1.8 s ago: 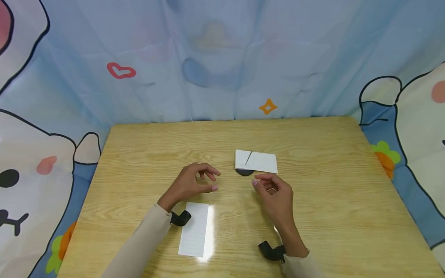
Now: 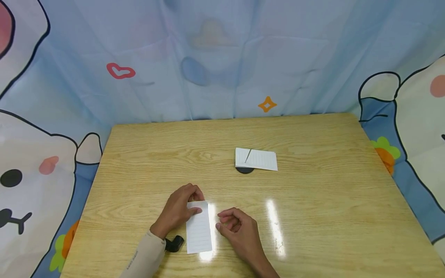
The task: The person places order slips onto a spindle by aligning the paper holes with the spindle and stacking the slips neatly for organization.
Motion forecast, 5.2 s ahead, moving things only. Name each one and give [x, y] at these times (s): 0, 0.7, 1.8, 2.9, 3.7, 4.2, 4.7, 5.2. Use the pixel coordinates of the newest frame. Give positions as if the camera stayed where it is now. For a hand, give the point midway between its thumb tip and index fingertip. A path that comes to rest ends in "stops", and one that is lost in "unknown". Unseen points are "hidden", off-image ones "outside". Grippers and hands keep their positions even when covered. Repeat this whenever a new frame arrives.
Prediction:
white lined order slip: [198, 227] [203, 227] [213, 212] [226, 205] [231, 200] [235, 194] [242, 182] [251, 169]
left hand: [215, 204] [217, 206] [213, 197] [220, 200] [224, 195] [228, 190] [233, 179] [241, 166]
right hand: [230, 218] [228, 222] [237, 219] [254, 202] [260, 197] [265, 192] [274, 181] [282, 167]

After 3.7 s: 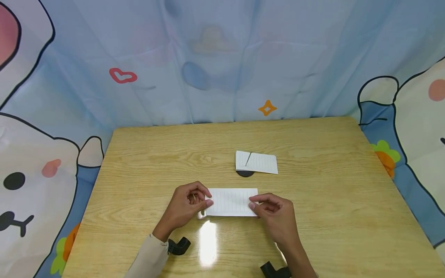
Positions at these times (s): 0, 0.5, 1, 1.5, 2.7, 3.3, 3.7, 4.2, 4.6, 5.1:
white lined order slip: [232, 202] [236, 196] [243, 185] [251, 171] [263, 150] [265, 146] [264, 148] [263, 149] [261, 154] [258, 157]
left hand: [225, 198] [228, 192] [234, 181] [242, 169] [255, 148] [260, 144] [259, 145] [260, 145] [258, 151] [255, 154]
right hand: [261, 200] [265, 194] [274, 184] [282, 170] [292, 150] [295, 146] [293, 148] [290, 150] [289, 154] [284, 156]

